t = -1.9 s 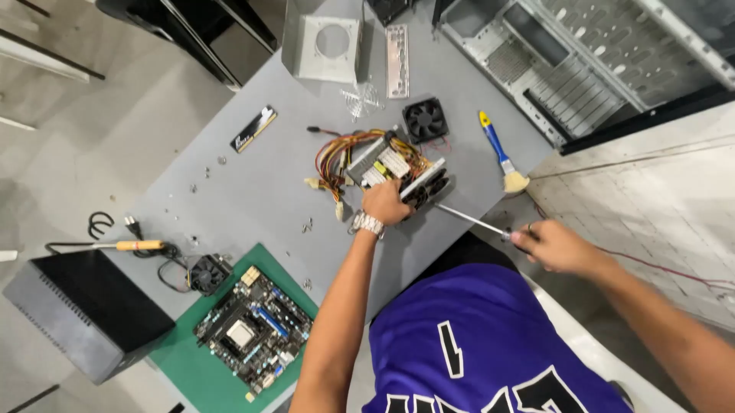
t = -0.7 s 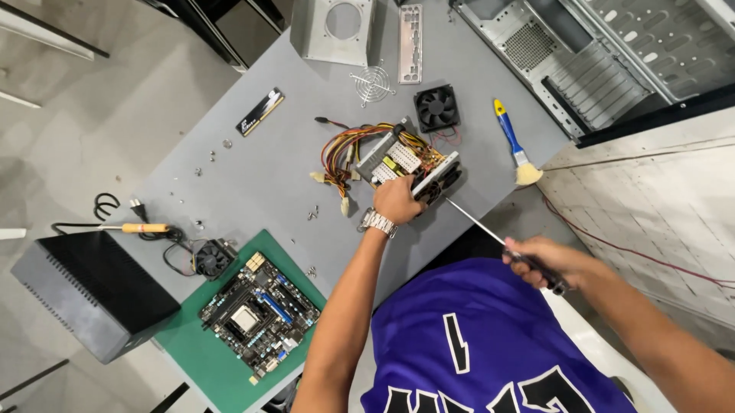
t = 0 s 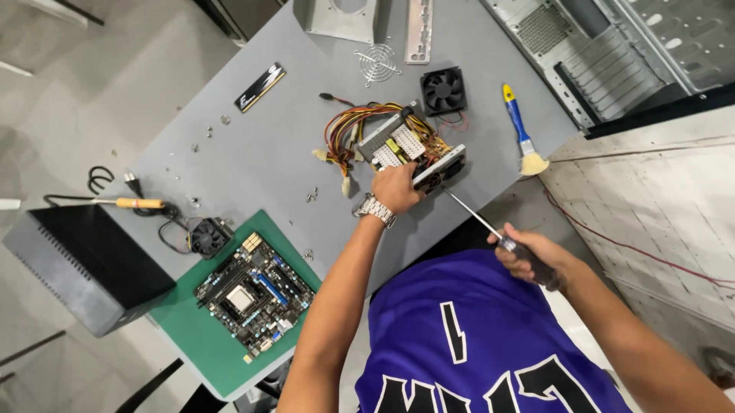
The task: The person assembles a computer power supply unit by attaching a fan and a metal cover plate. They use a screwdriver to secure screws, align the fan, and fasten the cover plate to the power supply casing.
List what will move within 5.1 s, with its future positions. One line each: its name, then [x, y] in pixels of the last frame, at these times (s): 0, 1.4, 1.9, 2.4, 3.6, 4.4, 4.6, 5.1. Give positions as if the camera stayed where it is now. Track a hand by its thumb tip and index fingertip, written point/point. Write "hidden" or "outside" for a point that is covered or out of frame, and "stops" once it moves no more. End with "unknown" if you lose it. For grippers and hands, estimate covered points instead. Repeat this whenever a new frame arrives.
open power supply unit with colored cables: [411, 151] [391, 153] [391, 153] [391, 153] [405, 136] [411, 131] stops
long screwdriver with dark handle: [505, 242] [529, 228] [434, 193] [453, 241] [505, 240] [495, 226] stops
small silver screw: hidden hidden hidden [367, 210] [436, 189] [425, 180] stops
left hand: [424, 192]/[414, 180] [391, 172]/[388, 171] [292, 225]/[294, 227] [361, 220]/[359, 210] [425, 173]/[408, 163] [417, 148]/[405, 154] stops
right hand: [506, 224]/[491, 242] [506, 230]/[519, 206] [430, 236]/[436, 190] [473, 266]/[460, 229] [512, 263]/[516, 244] [507, 246]/[508, 224] stops

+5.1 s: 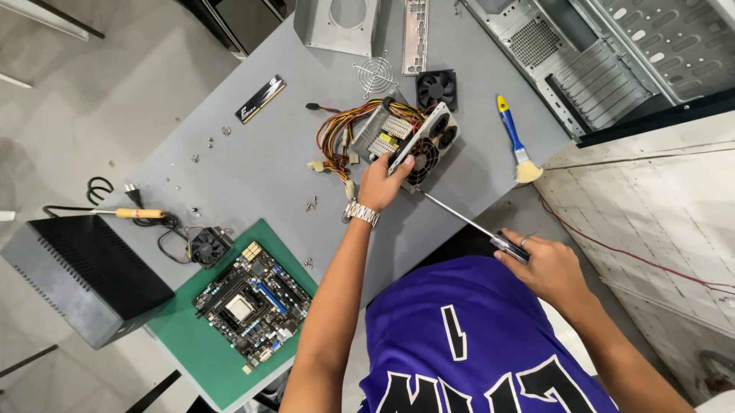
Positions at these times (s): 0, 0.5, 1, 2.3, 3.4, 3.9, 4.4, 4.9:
long screwdriver with dark handle: [489, 234] [490, 235] [489, 233] [493, 245] [490, 241] [487, 247] [485, 246] [478, 253]
left hand: [412, 158]/[400, 168] [414, 158]/[402, 166] [414, 160]/[402, 166] [421, 166]/[409, 169] [425, 173]/[411, 173] [421, 172]/[409, 173] [419, 173]/[407, 172] [414, 177]/[402, 178]
right hand: [502, 256]/[503, 235] [502, 254]/[504, 234] [503, 253]/[504, 233] [494, 262]/[512, 247] [490, 246]/[503, 262] [492, 242]/[490, 252] [489, 248]/[496, 225] [481, 249]/[473, 241]

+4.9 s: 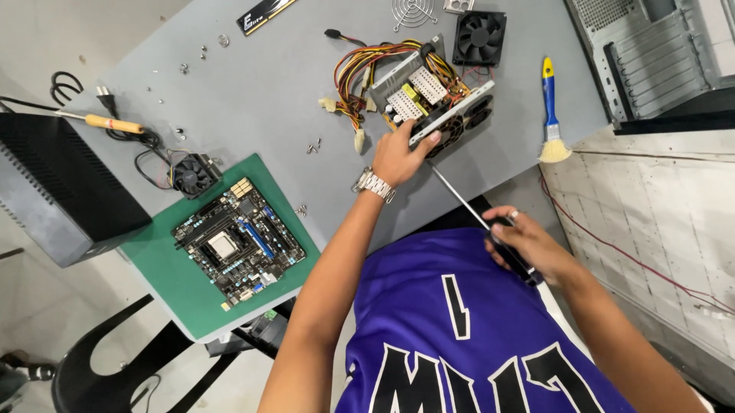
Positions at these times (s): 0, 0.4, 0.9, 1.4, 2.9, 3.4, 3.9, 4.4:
open power supply unit with colored cables: [432, 102] [418, 122] [415, 133] [421, 131] [442, 107] stops
long screwdriver with dark handle: [489, 229] [542, 170] [526, 50] [550, 24] stops
gray metal cover plate with round hole: outside outside outside outside [462, 155] [392, 133] [386, 161] [362, 207]
black square cooling fan: [479, 39] [479, 39] [479, 39] [479, 39] [476, 42] [496, 78] [476, 110] [490, 81]
left hand: [438, 135]/[421, 134] [423, 170]/[418, 148] [414, 179]/[407, 157] [417, 180]/[416, 157] [403, 161]/[367, 161] [370, 173]/[381, 156] [362, 203]/[393, 191] [355, 245]/[368, 236]
right hand: [494, 227]/[486, 216] [542, 185]/[543, 169] [522, 71]/[526, 58] outside [485, 58]/[494, 18] [513, 63]/[520, 57] [468, 80]/[464, 71] [495, 113]/[484, 67]

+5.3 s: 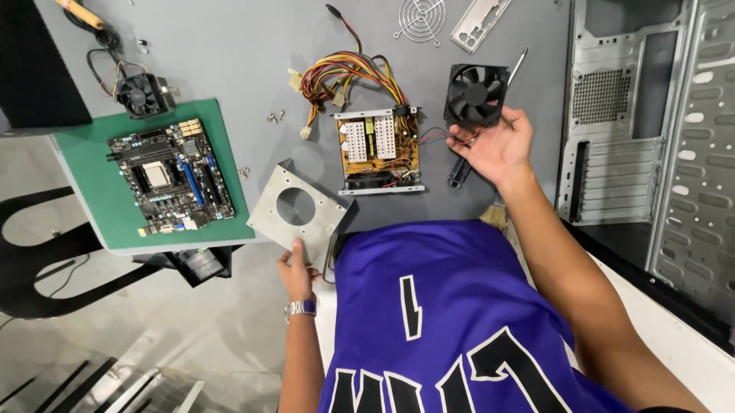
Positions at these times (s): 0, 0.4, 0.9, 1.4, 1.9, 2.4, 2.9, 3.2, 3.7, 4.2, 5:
gray metal cover plate with round hole: [301, 212] [302, 212] [293, 211] [293, 211] [305, 215] [289, 227] [359, 214] [326, 239] [344, 207] [378, 166] [365, 189]
black square cooling fan: [475, 95] [457, 109] [398, 132] [395, 138] [415, 119] [404, 120] [383, 123] [377, 78] [347, 139] [373, 142] [362, 176]
left hand: [297, 239]/[293, 253] [278, 226]/[276, 226] [389, 140]/[372, 126] [344, 144]/[344, 125] [295, 200]/[277, 189] [262, 214]/[240, 198] [329, 203]/[310, 192] [298, 232]/[282, 244] [314, 207]/[302, 224] [352, 162]/[332, 192] [343, 180]/[330, 188]
right hand: [506, 109]/[478, 104] [492, 125]/[459, 114] [412, 181]/[407, 132] [420, 138]/[418, 121] [437, 129]/[438, 107] [430, 134]/[431, 103] [402, 113]/[385, 92] [408, 78]/[395, 48] [375, 127]/[348, 103] [398, 113]/[374, 119] [367, 173]/[366, 158]

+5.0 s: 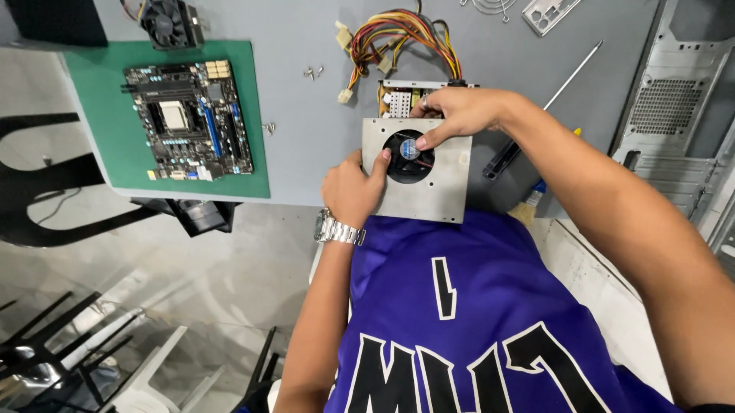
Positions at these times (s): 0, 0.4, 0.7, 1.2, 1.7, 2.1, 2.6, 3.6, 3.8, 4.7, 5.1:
gray metal cover plate with round hole: [417, 166] [428, 183] [428, 187] [427, 189] [428, 192] stops
black square cooling fan: [409, 151] [419, 172] [420, 175] [420, 177] [422, 184] [423, 186] stops
left hand: [390, 152]/[368, 158] [400, 181]/[401, 133] [399, 183]/[407, 143] [401, 180]/[400, 148] [409, 175]/[411, 145] [407, 185]/[404, 153] [402, 179]/[400, 156] stops
right hand: [415, 148]/[412, 132] [422, 169]/[428, 153] [423, 173]/[432, 158] [422, 175]/[419, 153] [420, 168]/[418, 157] [423, 167]/[414, 150] [427, 168]/[431, 157] [419, 168]/[417, 156] stops

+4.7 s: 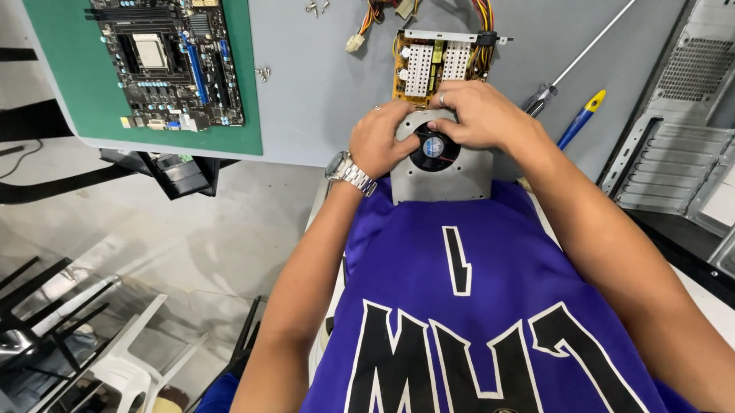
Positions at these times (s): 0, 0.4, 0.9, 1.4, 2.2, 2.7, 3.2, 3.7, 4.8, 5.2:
long screwdriver with dark handle: [559, 78] [559, 78] [559, 78] [563, 77] [628, 88] [706, 111] [625, 11] [596, 70] [664, 34] [625, 23]
small silver screw: hidden hidden hidden hidden hidden hidden hidden hidden [332, 31] [414, 47]
left hand: [418, 136]/[417, 111] [417, 134]/[418, 110] [418, 132]/[420, 105] [414, 132]/[416, 110] [418, 136]/[422, 105] [417, 137]/[419, 108] [421, 131]/[423, 102] [409, 110]/[412, 90] [343, 30]/[338, 17] [409, 47]/[417, 29]
right hand: [433, 125]/[434, 114] [434, 125]/[435, 112] [526, 95]/[525, 72] [509, 113]/[562, 87] [625, 88]/[653, 76] [657, 98]/[680, 106] [585, 1]/[602, 10] [581, 57]/[596, 71] [626, 35]/[672, 12] [589, 27]/outside

